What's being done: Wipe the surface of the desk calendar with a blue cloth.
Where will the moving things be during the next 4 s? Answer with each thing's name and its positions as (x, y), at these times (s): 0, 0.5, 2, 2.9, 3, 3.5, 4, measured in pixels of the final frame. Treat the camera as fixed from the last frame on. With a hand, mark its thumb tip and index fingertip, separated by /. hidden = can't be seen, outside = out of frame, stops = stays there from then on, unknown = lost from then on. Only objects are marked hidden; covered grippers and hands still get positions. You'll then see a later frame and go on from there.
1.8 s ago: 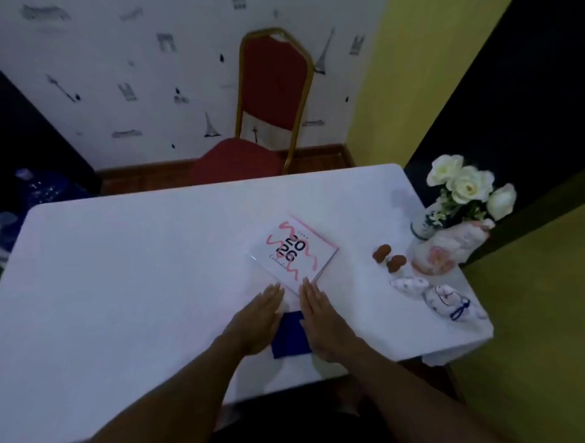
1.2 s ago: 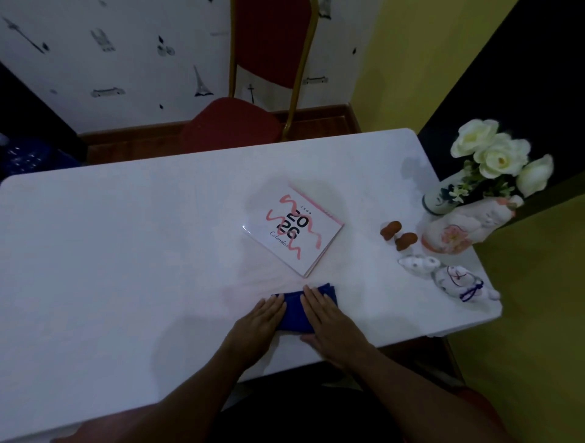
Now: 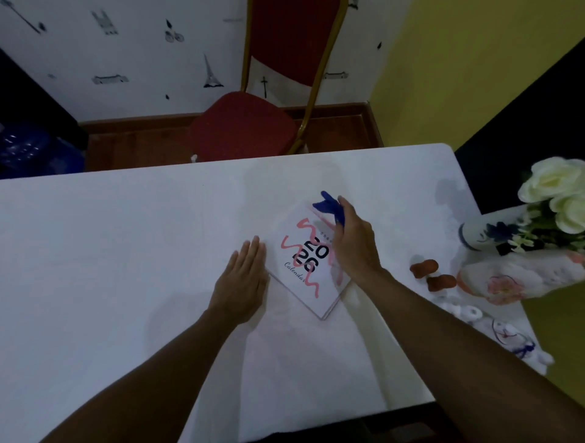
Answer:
blue folded cloth: (333, 209) (314, 226) (345, 273) (321, 240) (318, 253) (314, 245) (307, 257)
right hand: (332, 223)/(342, 199) (295, 230)/(300, 206) (331, 289)/(322, 267) (303, 253)/(299, 231) (299, 266)/(294, 244) (296, 256)/(289, 237) (293, 272)/(280, 252)

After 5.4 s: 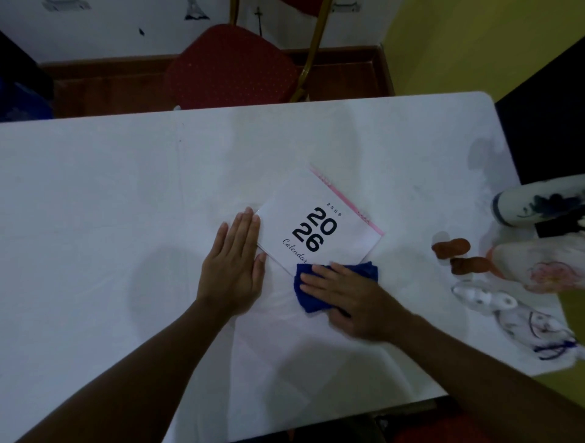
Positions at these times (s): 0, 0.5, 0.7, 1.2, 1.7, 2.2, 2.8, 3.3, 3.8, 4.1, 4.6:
blue folded cloth: (335, 285) (309, 245) (333, 257) (326, 264) (316, 201) (302, 211) (334, 208) (335, 282) (305, 217) (333, 281) (300, 231)
right hand: (329, 306)/(306, 280) (299, 267)/(281, 240) (328, 266)/(303, 244) (313, 284)/(296, 255) (295, 215)/(292, 185) (287, 228)/(274, 199) (320, 222)/(311, 195) (327, 292)/(312, 265) (289, 232)/(278, 205) (330, 292)/(307, 271) (288, 247)/(271, 221)

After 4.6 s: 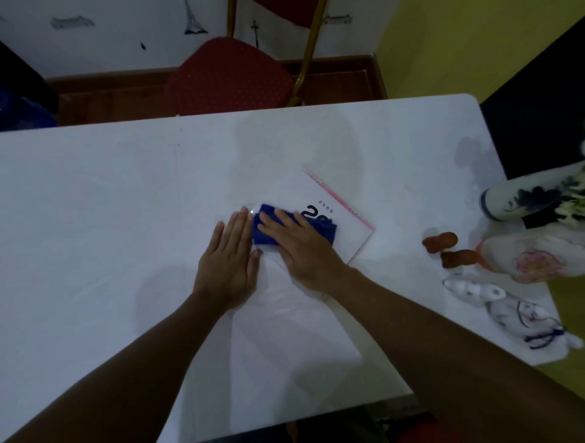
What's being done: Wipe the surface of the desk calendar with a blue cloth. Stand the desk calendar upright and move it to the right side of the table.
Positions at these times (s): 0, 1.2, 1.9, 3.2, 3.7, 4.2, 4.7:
blue folded cloth: (293, 228) (309, 348) stops
white 2026 desk calendar: (312, 234) (312, 234) (312, 234) (308, 239) (308, 236) (313, 206) (309, 220)
left hand: (255, 249)/(249, 217) (296, 375)/(295, 325) (275, 296)/(271, 265) (270, 226)/(262, 208) (264, 221)/(248, 205) (260, 204)/(250, 191) (260, 237)/(258, 209)
right hand: (282, 243)/(265, 219) (328, 387)/(316, 352) (329, 312)/(333, 280) (344, 273)/(353, 246) (355, 259)/(372, 228) (361, 222)/(363, 204) (354, 240)/(356, 214)

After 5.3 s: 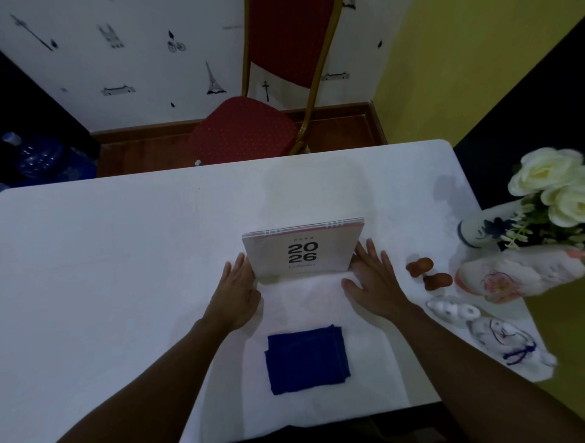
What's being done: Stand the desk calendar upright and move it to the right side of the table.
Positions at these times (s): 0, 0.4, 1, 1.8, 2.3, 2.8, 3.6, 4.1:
white 2026 desk calendar: (303, 250) (303, 250) (303, 250) (309, 247) (403, 215) (416, 218) (429, 223) (432, 225)
left hand: (255, 288)/(260, 255) (259, 285)/(256, 252) (257, 295)/(254, 251) (282, 264)/(273, 223) (359, 219)/(364, 179) (382, 214)/(380, 177) (381, 228)/(387, 190) (386, 228)/(392, 189)
right hand: (345, 279)/(341, 250) (345, 275)/(346, 248) (347, 283)/(347, 249) (349, 259)/(362, 216) (436, 246)/(460, 207) (448, 254)/(471, 217) (456, 284)/(469, 246) (452, 290)/(468, 250)

